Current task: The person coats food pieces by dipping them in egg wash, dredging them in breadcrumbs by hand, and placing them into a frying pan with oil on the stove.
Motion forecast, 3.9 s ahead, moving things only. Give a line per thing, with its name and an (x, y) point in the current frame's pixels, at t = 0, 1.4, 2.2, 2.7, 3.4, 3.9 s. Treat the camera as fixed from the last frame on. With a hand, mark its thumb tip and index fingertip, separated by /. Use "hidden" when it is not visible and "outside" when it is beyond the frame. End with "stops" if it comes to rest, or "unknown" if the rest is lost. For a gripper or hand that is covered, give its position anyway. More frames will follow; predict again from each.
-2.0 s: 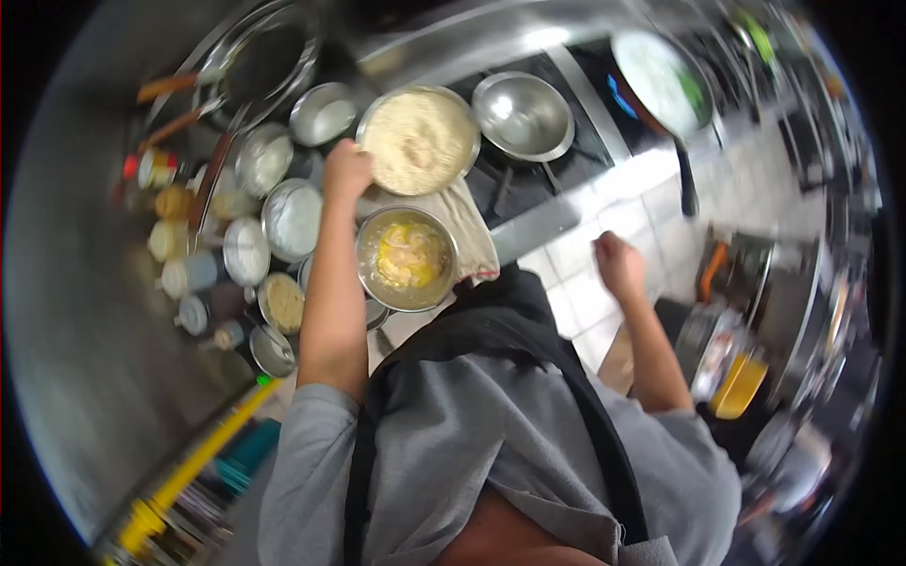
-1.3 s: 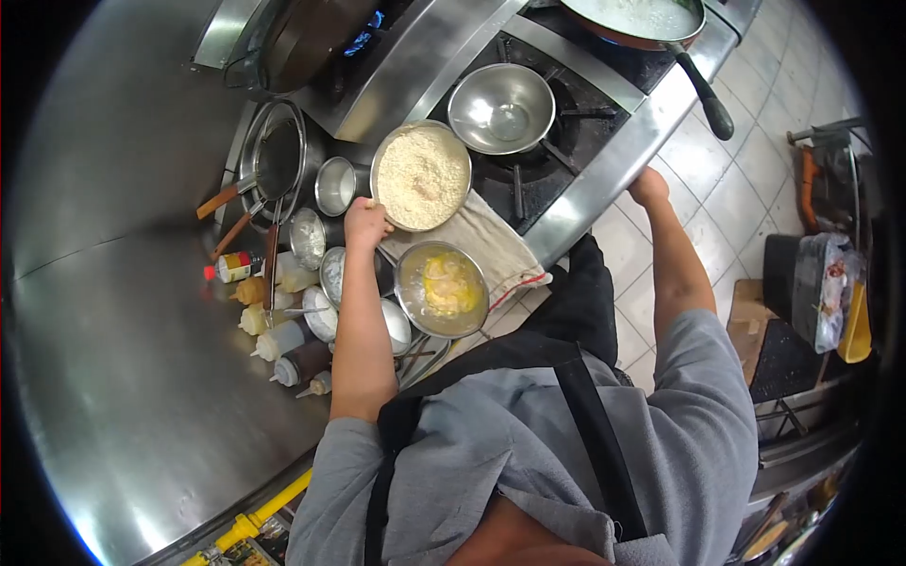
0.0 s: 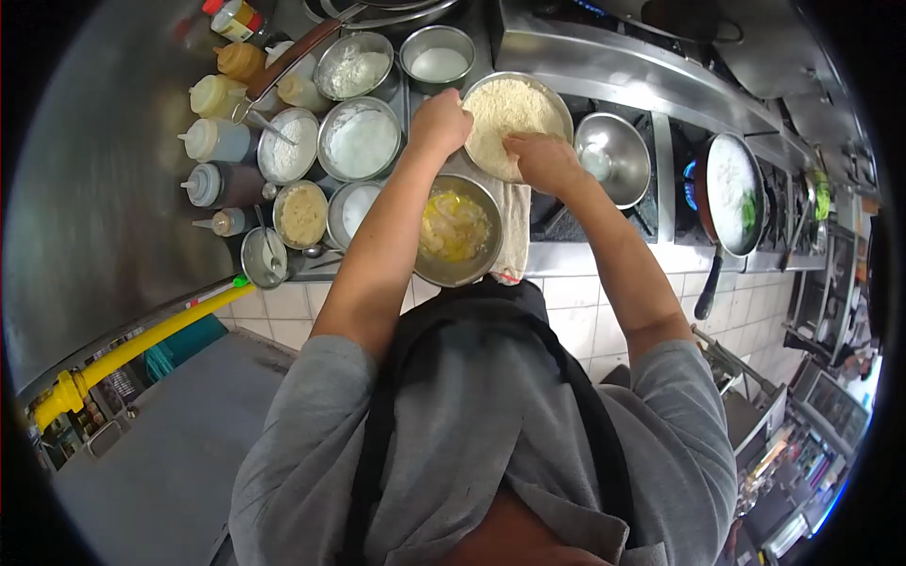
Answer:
right hand: (517, 160)/(506, 139) (490, 183)/(518, 146) (489, 170)/(514, 131) (494, 162)/(512, 133) (516, 116)/(520, 102) (504, 134)/(510, 108)

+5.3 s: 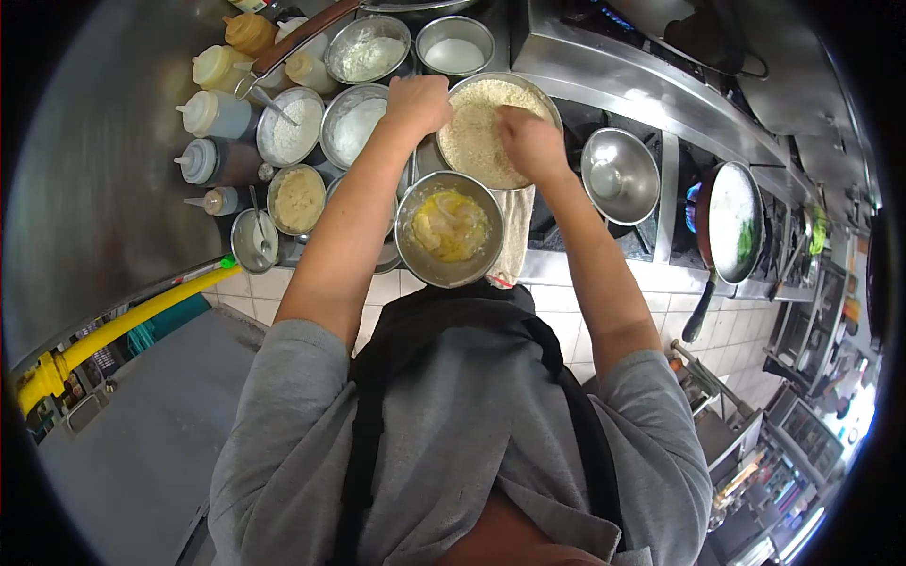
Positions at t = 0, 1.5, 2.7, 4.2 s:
right hand: (501, 130)/(504, 124) (499, 130)/(505, 120) (483, 153)/(487, 121) (473, 152)/(482, 117)

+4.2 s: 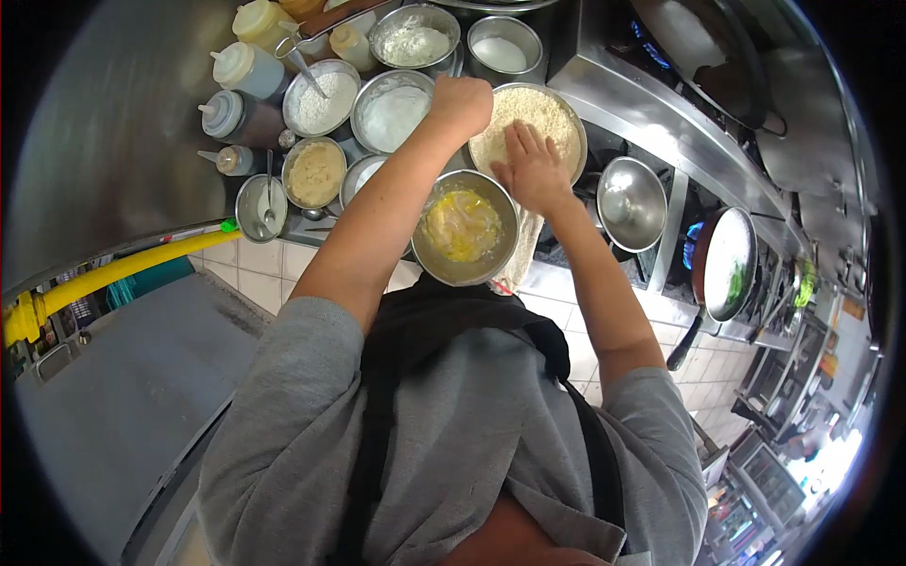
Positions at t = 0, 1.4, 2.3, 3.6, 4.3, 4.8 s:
pale fillet piece: hidden hidden (531, 125) (619, 200) stops
left hand: (474, 105)/(475, 103) (477, 103)/(476, 106) (477, 109)/(474, 107) (484, 229)/(490, 213) (483, 219)/(485, 209) (479, 224)/(474, 204)
right hand: (500, 157)/(514, 126) (523, 161)/(531, 132) (541, 129)/(546, 124) (560, 140)/(561, 122) (531, 139)/(532, 122) (513, 123)/(516, 101)

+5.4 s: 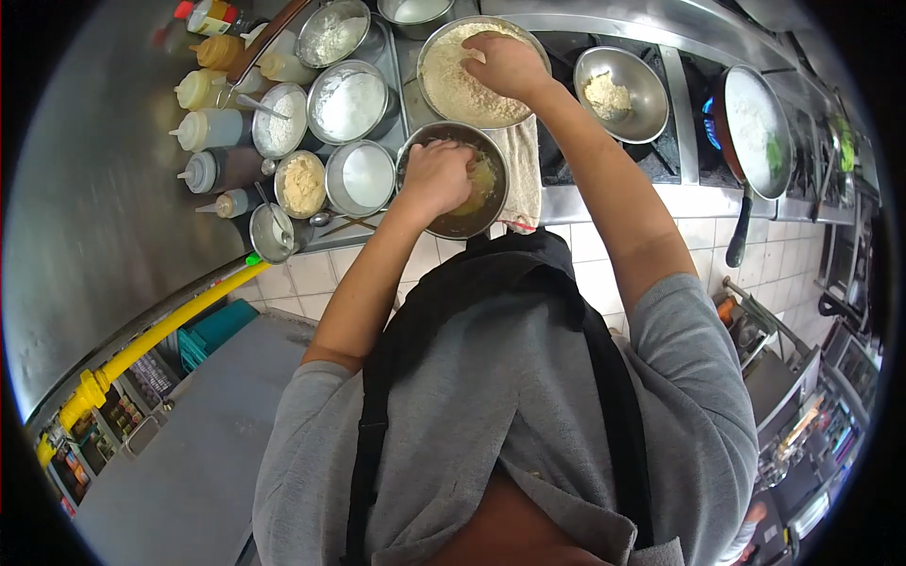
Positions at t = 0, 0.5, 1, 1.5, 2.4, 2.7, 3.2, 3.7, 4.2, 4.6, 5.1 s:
pale fillet piece: hidden hidden (454, 158) hidden hidden (442, 152) (447, 142) (437, 94) (487, 70) (487, 70) hidden
left hand: (465, 179)/(462, 162) (472, 165)/(466, 167) (459, 164)/(456, 144) (477, 173)/(478, 167) (437, 162)/(440, 157) (436, 165)/(436, 150) (447, 145)/(447, 135) (442, 87)/(441, 78) (431, 63)/(419, 54) (420, 56)/(420, 53) (415, 59)/(419, 57)
right hand: (467, 63)/(467, 44) (474, 72)/(475, 57) (482, 57)/(484, 38) (474, 69)/(474, 49) (482, 66)/(470, 53) (483, 68)/(474, 49) (487, 77)/(482, 56) (498, 72)/(495, 50) (501, 67)/(503, 35) (507, 94)/(515, 69) (483, 78)/(491, 57)

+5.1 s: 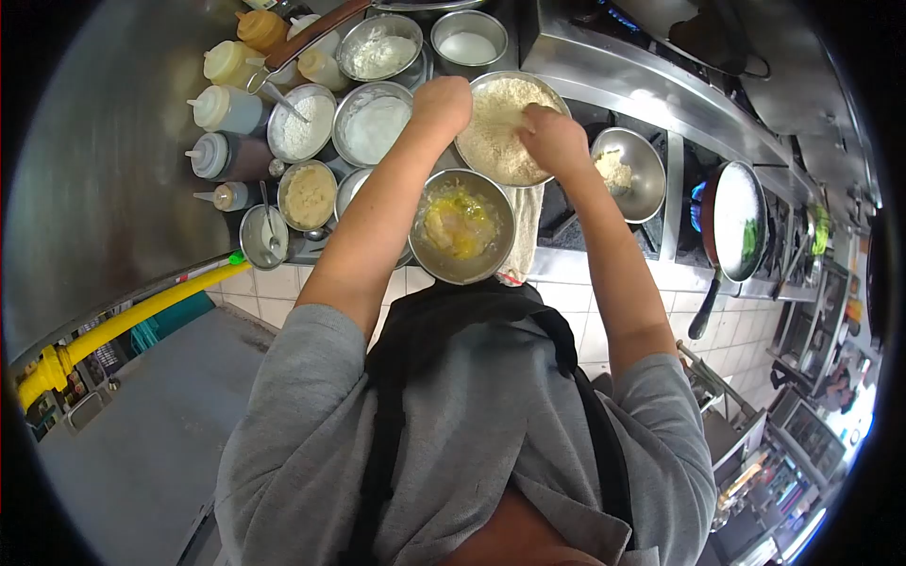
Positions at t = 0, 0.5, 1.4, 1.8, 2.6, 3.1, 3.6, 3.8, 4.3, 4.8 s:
right hand: (513, 137)/(524, 116) (489, 159)/(508, 116) (491, 102)/(483, 90) (485, 163)/(500, 119) (522, 158)/(545, 121) (494, 142)/(507, 107) (497, 160)/(513, 121) (500, 173)/(518, 132) (509, 157)/(522, 124) (502, 169)/(506, 134)

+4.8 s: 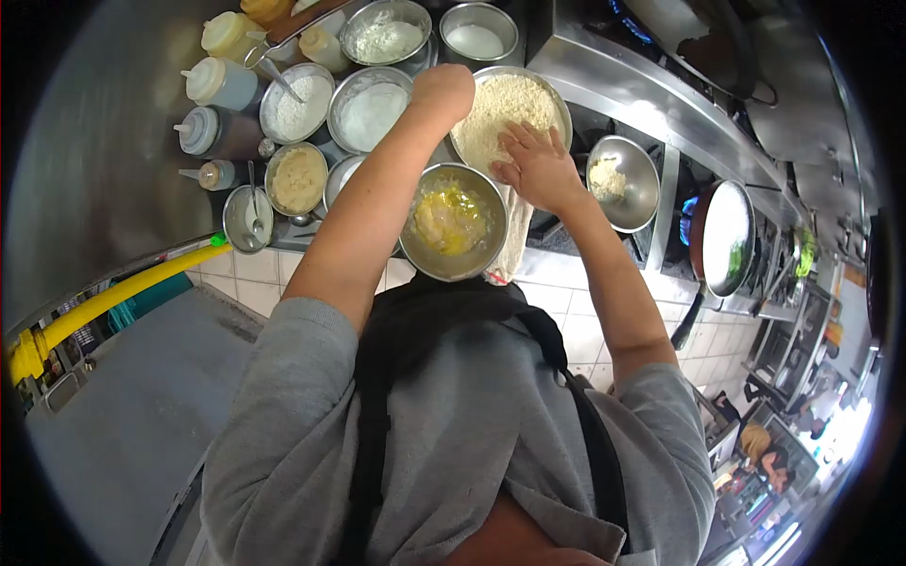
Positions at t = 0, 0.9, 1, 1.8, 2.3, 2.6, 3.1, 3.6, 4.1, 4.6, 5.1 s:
pale fillet piece: hidden hidden hidden hidden (530, 116) (601, 131) (606, 176) (605, 175) (605, 177) stops
left hand: (456, 95)/(455, 92) (457, 93)/(457, 91) (456, 92)/(456, 89) (456, 93)/(455, 92) (483, 98)/(467, 84) (482, 90)/(464, 71) (471, 162)/(460, 146) (450, 212)/(455, 201) (451, 213)/(451, 207) (445, 220)/(449, 212) (439, 228)/(434, 218)
right hand: (499, 167)/(506, 132) (502, 165)/(501, 128) (500, 159)/(501, 128) (508, 129)/(509, 124) (540, 111)/(536, 112) (620, 130)/(613, 124) (618, 164)/(624, 159) (619, 195)/(613, 184) (615, 204)/(611, 190) (632, 184)/(636, 168) (514, 130)/(512, 118)

